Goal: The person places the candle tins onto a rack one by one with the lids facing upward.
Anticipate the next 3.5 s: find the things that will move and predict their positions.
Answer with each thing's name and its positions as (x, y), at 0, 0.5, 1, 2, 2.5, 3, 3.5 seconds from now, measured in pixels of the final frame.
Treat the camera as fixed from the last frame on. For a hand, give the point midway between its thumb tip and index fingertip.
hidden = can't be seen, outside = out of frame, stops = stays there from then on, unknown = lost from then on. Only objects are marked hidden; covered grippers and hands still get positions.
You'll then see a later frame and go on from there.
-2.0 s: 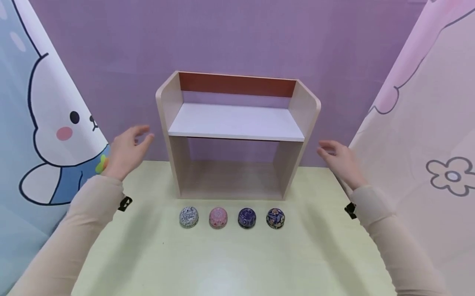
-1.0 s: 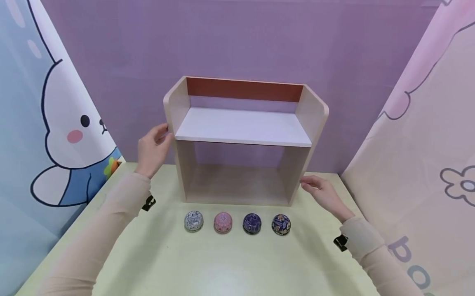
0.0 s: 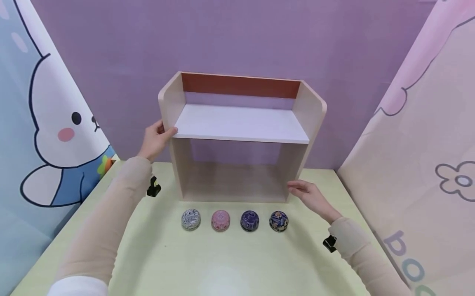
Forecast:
right hand: (288, 187) (284, 197) (279, 215) (273, 219) stops

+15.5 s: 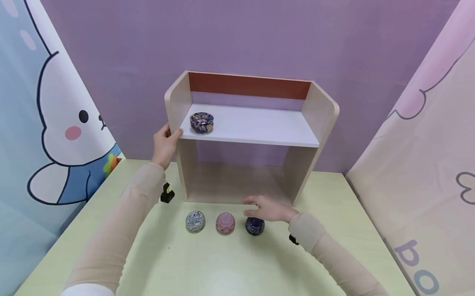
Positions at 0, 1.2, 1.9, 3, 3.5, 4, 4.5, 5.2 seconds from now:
dark purple patterned candle tin: (255, 225) (255, 225) (253, 227) hidden hidden (253, 218) (252, 209) (252, 204)
right hand: (241, 208) (252, 223) (249, 225) (249, 223) (253, 218) (251, 216) (249, 211) (248, 206)

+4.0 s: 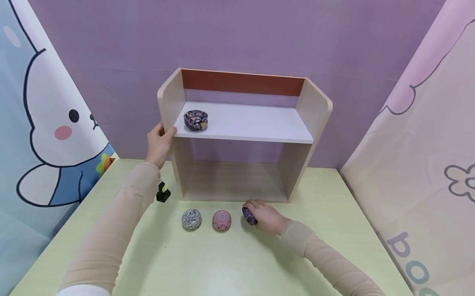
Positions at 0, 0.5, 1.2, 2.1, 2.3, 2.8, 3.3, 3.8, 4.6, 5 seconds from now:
dark purple patterned candle tin: (249, 215) (248, 207) (248, 201) (247, 197) (247, 194) (246, 187) (247, 177) (249, 167) (245, 145) (240, 131)
right hand: (247, 214) (245, 209) (244, 204) (241, 198) (242, 195) (241, 189) (243, 178) (244, 168) (241, 144) (236, 130)

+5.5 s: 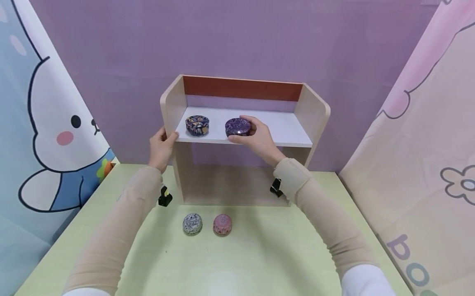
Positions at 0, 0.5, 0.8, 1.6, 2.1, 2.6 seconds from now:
right hand: (233, 126) (232, 124) (229, 122) (224, 123) stops

